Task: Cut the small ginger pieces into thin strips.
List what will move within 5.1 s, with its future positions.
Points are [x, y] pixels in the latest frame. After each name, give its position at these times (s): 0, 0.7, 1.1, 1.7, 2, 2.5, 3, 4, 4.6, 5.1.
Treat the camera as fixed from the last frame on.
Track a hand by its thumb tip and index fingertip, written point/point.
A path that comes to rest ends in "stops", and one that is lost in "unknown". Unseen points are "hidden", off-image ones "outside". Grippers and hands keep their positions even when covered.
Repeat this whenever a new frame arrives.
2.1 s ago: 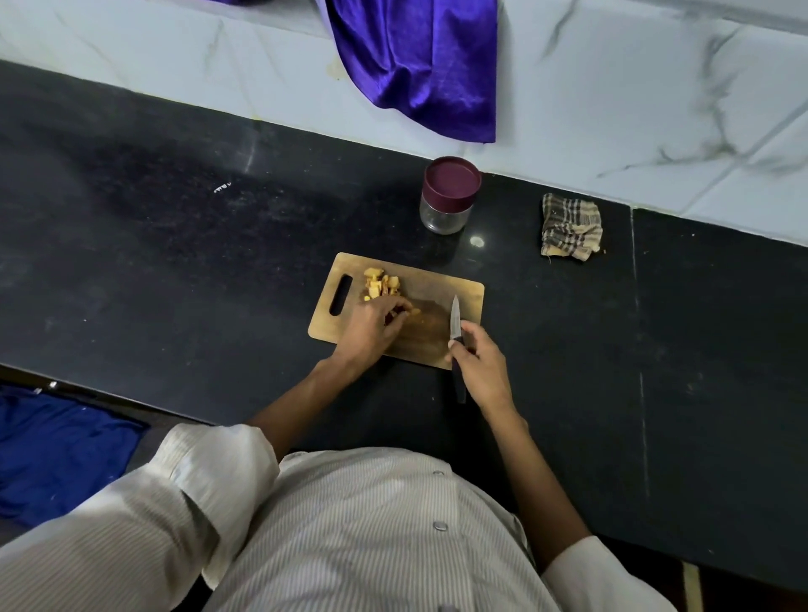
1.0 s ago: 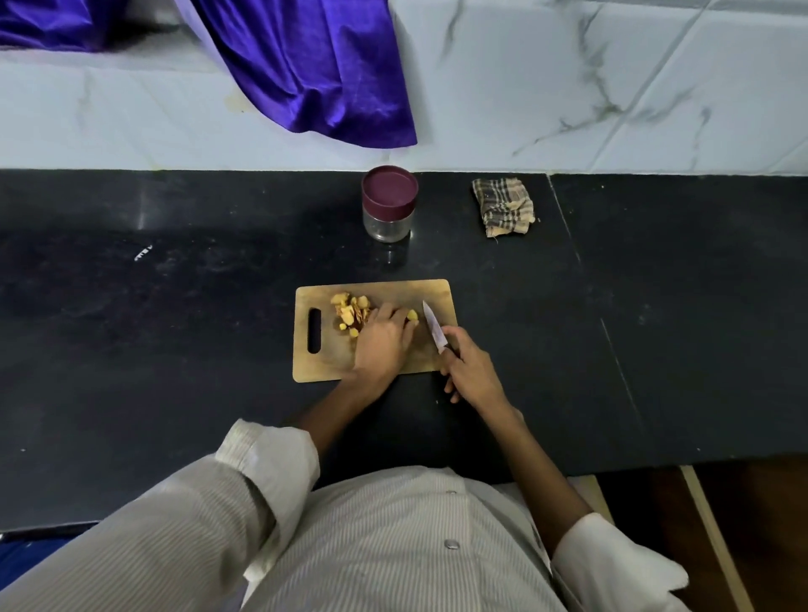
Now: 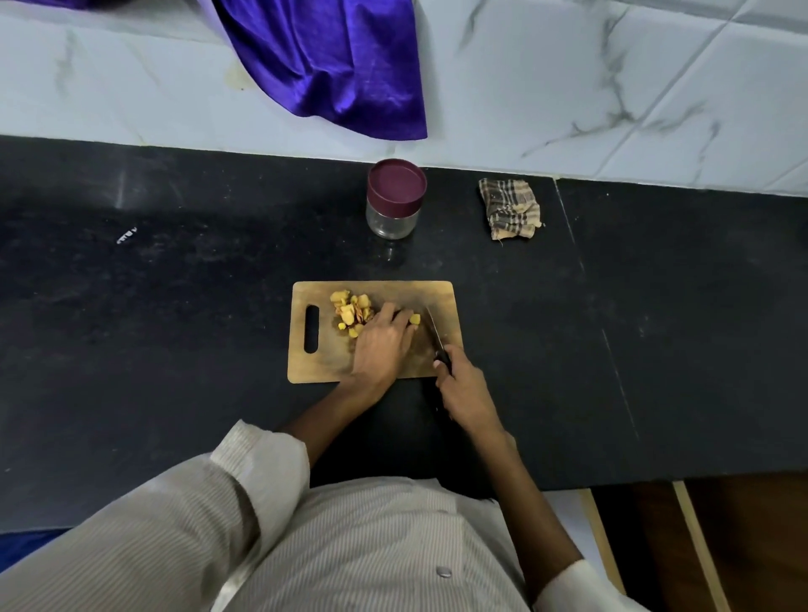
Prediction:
small black-handled knife: [441, 350] [443, 349] [437, 351] [433, 342] [432, 355] [445, 353] [449, 364] [450, 359] [436, 352] [433, 353]
right hand: [437, 358]/[433, 351] [435, 355]/[435, 365] [431, 358]/[432, 365] [426, 350]/[428, 363] [428, 363]/[433, 368] [440, 360]/[442, 366] [450, 373]/[448, 389] [448, 367]/[449, 385] [425, 358]/[429, 377] [424, 359]/[427, 371]

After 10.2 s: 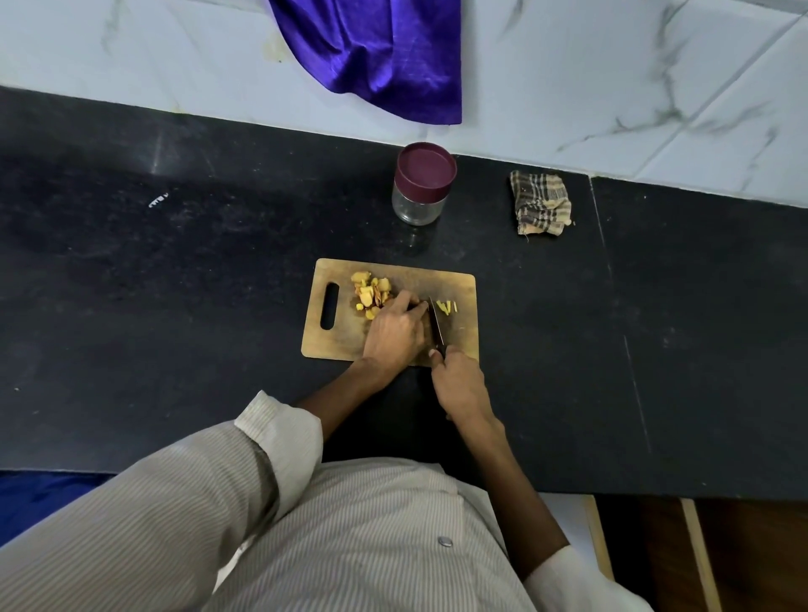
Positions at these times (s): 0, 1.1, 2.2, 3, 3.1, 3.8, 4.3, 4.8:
small black-handled knife: [441, 343] [450, 348] [438, 326] [438, 326] [438, 326] [451, 333] [445, 337] [442, 341]
small ginger slice: [370, 314] [370, 314] [370, 314] [375, 314] [378, 317] [417, 306] stops
left hand: [416, 321]/[423, 305] [414, 326]/[421, 310] [364, 313]/[367, 300] [373, 319]/[377, 311] [375, 321]/[381, 313] [413, 297]/[420, 276] [417, 310]/[422, 293] [417, 309]/[419, 288]
right hand: [434, 348]/[436, 361] [443, 352]/[444, 366] [435, 331]/[432, 344] [434, 330]/[431, 340] [434, 331]/[430, 340] [452, 342]/[441, 345] [440, 346]/[437, 351] [437, 347]/[437, 355]

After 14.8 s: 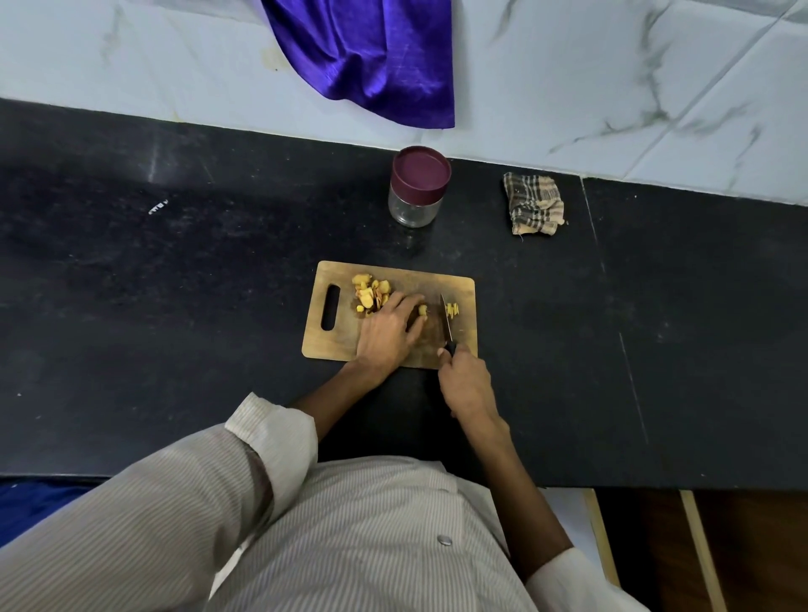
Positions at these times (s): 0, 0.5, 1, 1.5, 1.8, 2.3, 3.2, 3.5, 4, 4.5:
small black-handled knife: [449, 338] [435, 343] [434, 342] [434, 349] [433, 337] [435, 334] [451, 340] [439, 342] stops

